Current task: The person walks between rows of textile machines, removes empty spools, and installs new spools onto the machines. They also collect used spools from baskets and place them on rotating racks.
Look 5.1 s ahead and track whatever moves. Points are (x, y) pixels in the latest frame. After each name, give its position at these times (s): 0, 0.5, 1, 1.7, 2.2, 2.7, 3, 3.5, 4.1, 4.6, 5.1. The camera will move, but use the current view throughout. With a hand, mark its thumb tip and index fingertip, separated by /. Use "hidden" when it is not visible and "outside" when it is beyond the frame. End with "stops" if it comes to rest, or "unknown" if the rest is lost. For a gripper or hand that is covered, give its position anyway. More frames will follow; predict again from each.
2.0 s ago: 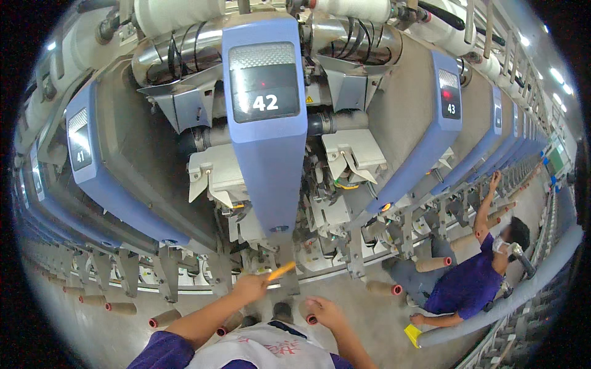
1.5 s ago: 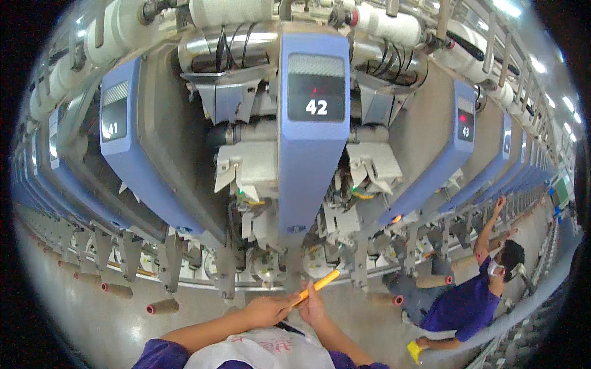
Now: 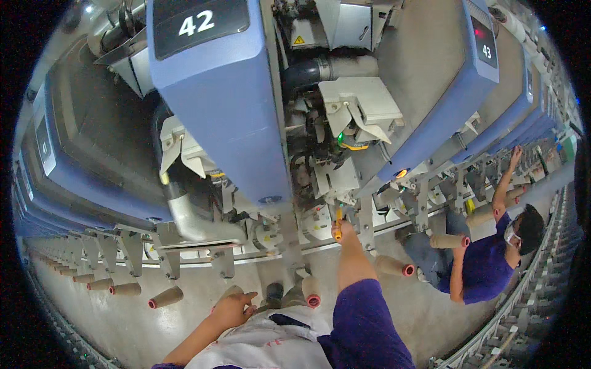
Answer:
yellow utility knife: (338, 224) (341, 219) (307, 272) (300, 356) hidden hidden hidden hidden (513, 330) hidden hidden
left hand: (255, 310)/(256, 296) (251, 316)/(253, 303) (272, 312)/(274, 290) (286, 334)/(289, 330) (373, 358)/(373, 352) (445, 345)/(443, 340) (460, 336)/(460, 331) (490, 335)/(488, 330) (513, 337)/(512, 338) unknown
right hand: (340, 220)/(337, 220) (343, 216)/(338, 217) (303, 274)/(298, 272) outside/(346, 363) outside outside outside outside unknown

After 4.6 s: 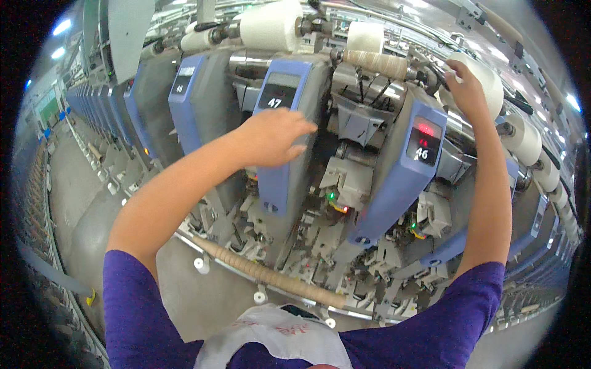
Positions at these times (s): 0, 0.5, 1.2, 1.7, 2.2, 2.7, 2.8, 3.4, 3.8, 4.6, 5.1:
left hand: (298, 151)/(309, 130) (379, 70)/(376, 48) (385, 44)/(380, 45) (374, 35)/(377, 42) (355, 56)/(359, 49) (385, 71)/(388, 71) (385, 70)/(385, 70) (383, 53)/(385, 51) (387, 60)/(389, 55) (381, 73)/(380, 75) (382, 68)/(387, 69)
right hand: (446, 74)/(448, 65) (430, 64)/(428, 52) (432, 54)/(429, 44) (432, 54)/(429, 44) (432, 53)/(429, 43) (430, 51)/(427, 42) stops

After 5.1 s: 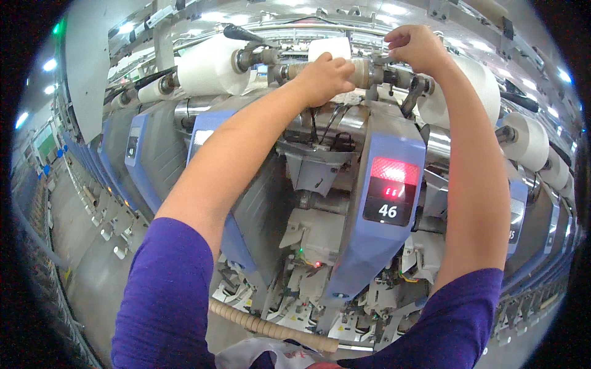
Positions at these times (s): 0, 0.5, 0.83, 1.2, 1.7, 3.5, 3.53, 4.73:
brown cone thinly wound with yarn: (332, 73) (335, 71) (328, 87) stops
blue cover panel numbered 46: (377, 223) (377, 223) (377, 223) (377, 223) (377, 223) (264, 268) (270, 269) (386, 247)
left hand: (339, 91)/(345, 90) (341, 84)/(346, 83) (336, 98)/(338, 100) (304, 216)/(311, 218) (259, 325)/(260, 320) (245, 327)/(251, 328) (248, 327)/(254, 329) (244, 345)/(247, 341)
right hand: (391, 54)/(387, 40) (393, 48)/(388, 37) (396, 50)/(390, 38) (398, 79)/(397, 69) (383, 193)/(420, 163) (357, 245)/(387, 219) (356, 245)/(387, 219) (360, 241)/(410, 229)

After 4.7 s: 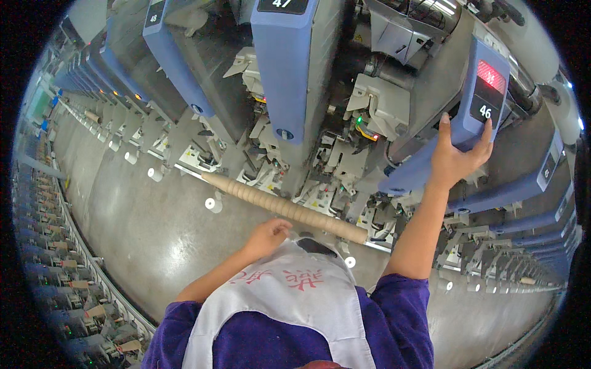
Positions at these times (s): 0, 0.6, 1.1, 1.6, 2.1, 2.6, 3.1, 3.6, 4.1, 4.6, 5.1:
blue cover panel numbered 46: (452, 134) (452, 119) (455, 116) (457, 114) (456, 112) (456, 112) hidden hidden hidden hidden hidden
left hand: (285, 234)/(288, 228) (287, 235)/(289, 231) (286, 230)/(288, 226) (288, 227)/(290, 224) (292, 232)/(294, 228) (279, 233)/(280, 227) (208, 255)/(209, 249) (166, 262)/(168, 260) (127, 228)/(129, 227) (89, 93)/(91, 83) outside
right hand: (443, 118)/(490, 121) (441, 104)/(485, 112) (443, 98)/(484, 103) (448, 100)/(485, 104) (461, 131)/(491, 134) (312, 152)/(313, 136) (210, 231)/(201, 226) (166, 197)/(165, 194) (125, 126)/(124, 125) outside outside

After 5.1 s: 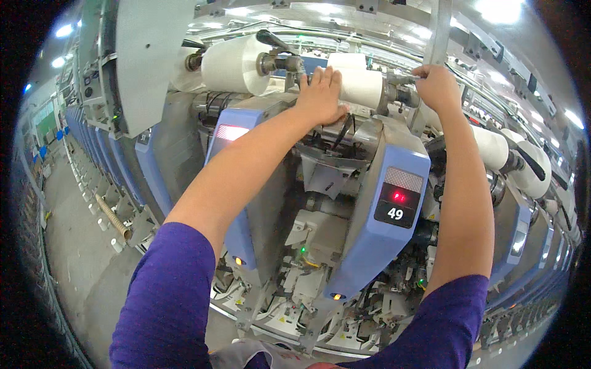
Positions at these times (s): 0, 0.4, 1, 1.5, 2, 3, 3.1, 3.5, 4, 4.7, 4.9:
white yarn strand: hidden hidden (367, 230) (310, 251) (267, 263) (267, 319) (266, 325) (216, 334) hidden hidden hidden
left hand: (344, 104)/(336, 71) (352, 67)/(346, 69) (365, 222)/(361, 235) (264, 351)/(259, 358) (215, 326)/(218, 328) (259, 326)/(252, 333) (263, 335)/(255, 339) (195, 341)/(191, 335) (207, 361)/(209, 360) (193, 367)/(194, 366) outside
right hand: (423, 82)/(416, 73) (424, 77)/(419, 67) (426, 83)/(423, 76) (428, 96)/(432, 84) (283, 321)/(293, 322) (295, 317)/(293, 311) (278, 313)/(273, 306) (311, 301)/(304, 307) (342, 295)/(348, 299) (303, 298)/(311, 298) (260, 302)/(266, 301)

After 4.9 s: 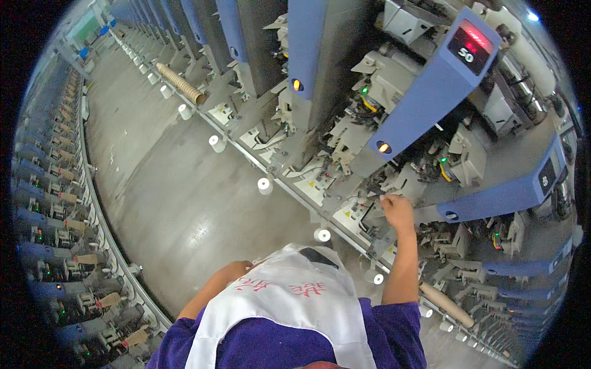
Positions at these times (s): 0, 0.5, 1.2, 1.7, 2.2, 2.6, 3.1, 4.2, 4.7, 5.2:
yellow utility knife: hidden (286, 167) (332, 178) (299, 160) (174, 129) hidden hidden (235, 123) (235, 123) hidden
empty brown cardboard cone: hidden hidden hidden hidden hidden hidden hidden hidden outside (225, 106)
left hand: (254, 271)/(253, 267) (270, 196)/(274, 188) (261, 172)/(265, 160) (254, 158)/(262, 146) (170, 132)/(177, 136) (207, 153)/(215, 152) unknown
right hand: (383, 199)/(385, 198) (301, 190)/(289, 196) (332, 174)/(329, 177) (303, 158)/(294, 158) (242, 150)/(244, 149) (254, 145)/(254, 145) (285, 175)/(286, 174) (285, 161)/(285, 160) (274, 134)/(277, 130) (221, 111)/(239, 94)

